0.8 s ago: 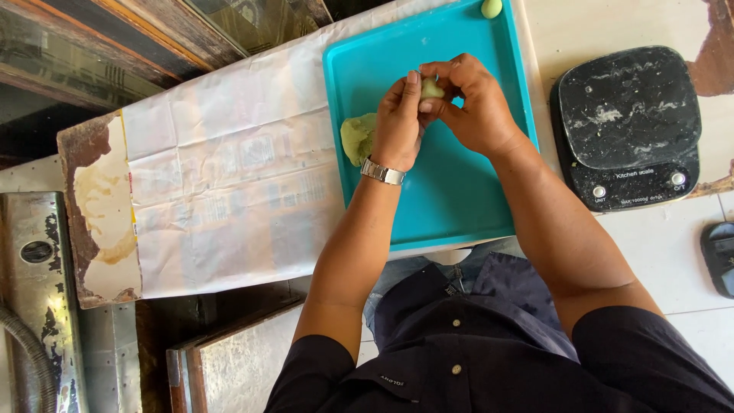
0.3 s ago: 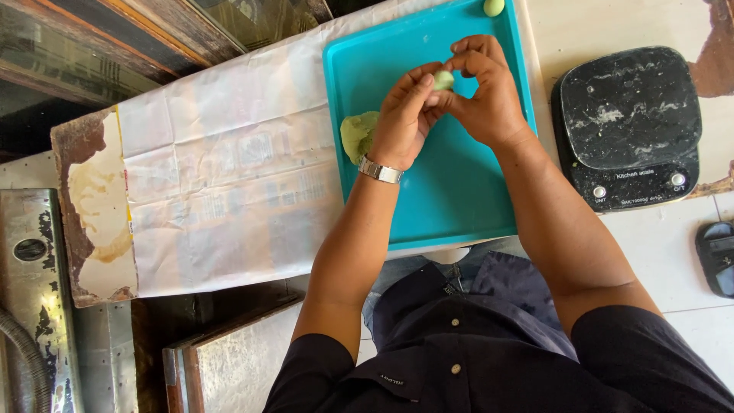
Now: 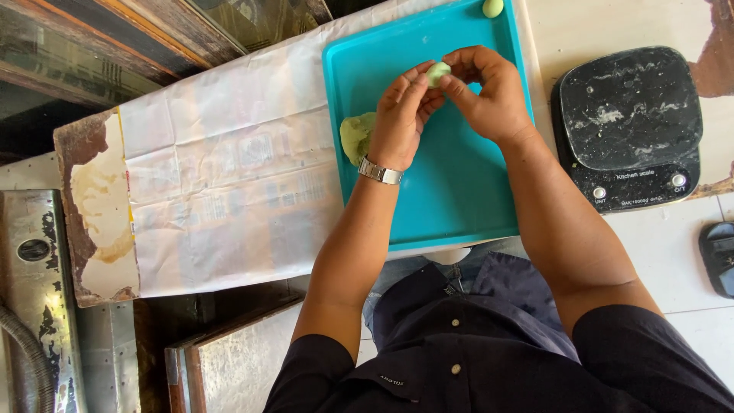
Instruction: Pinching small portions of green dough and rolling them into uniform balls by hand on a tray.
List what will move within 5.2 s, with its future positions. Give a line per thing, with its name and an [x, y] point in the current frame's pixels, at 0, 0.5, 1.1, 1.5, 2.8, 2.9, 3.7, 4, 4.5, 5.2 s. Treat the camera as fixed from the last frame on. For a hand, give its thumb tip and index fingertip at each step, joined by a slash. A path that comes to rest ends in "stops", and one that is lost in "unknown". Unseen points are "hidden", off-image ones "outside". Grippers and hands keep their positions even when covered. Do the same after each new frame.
small pale green dough ball: [437, 73] [439, 81] [425, 80] [422, 71] [445, 76] [438, 75] [434, 78] [433, 81] [450, 71] [442, 74]
left hand: [425, 77]/[436, 65] [431, 85]/[434, 67] [408, 74]/[415, 71] [422, 78]/[418, 68] [429, 79]/[435, 66] [425, 78]/[431, 67] [433, 82]/[433, 64] [419, 76]/[432, 76] [436, 84]/[431, 56] [429, 79]/[435, 85]
right hand: [440, 82]/[448, 60] [434, 91]/[452, 70] [427, 96]/[432, 74] [432, 83]/[436, 79] [442, 90]/[443, 67] [444, 89]/[440, 62] [433, 89]/[445, 52] [432, 94]/[436, 59] [443, 73]/[452, 59] [444, 79]/[439, 70]

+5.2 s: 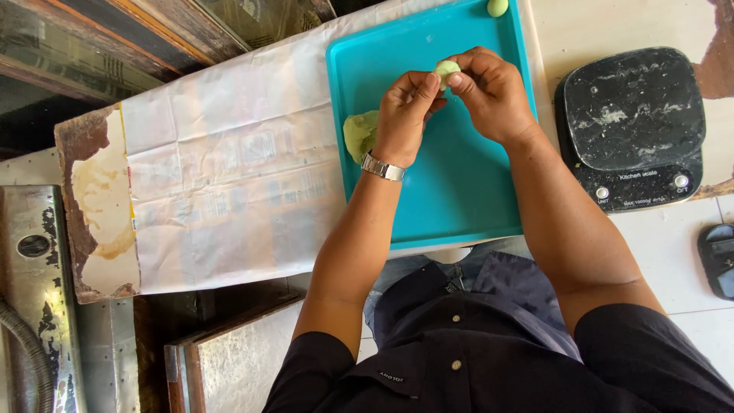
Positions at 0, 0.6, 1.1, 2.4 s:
small pale green dough ball: [446, 72] [439, 82] hidden [442, 91]
left hand: [434, 77]/[439, 83] [425, 74]/[430, 62] [452, 85]/[450, 65] [421, 72]/[456, 83]
right hand: [449, 77]/[443, 69] [443, 89]/[450, 47] [456, 72]/[463, 78] [431, 96]/[440, 81]

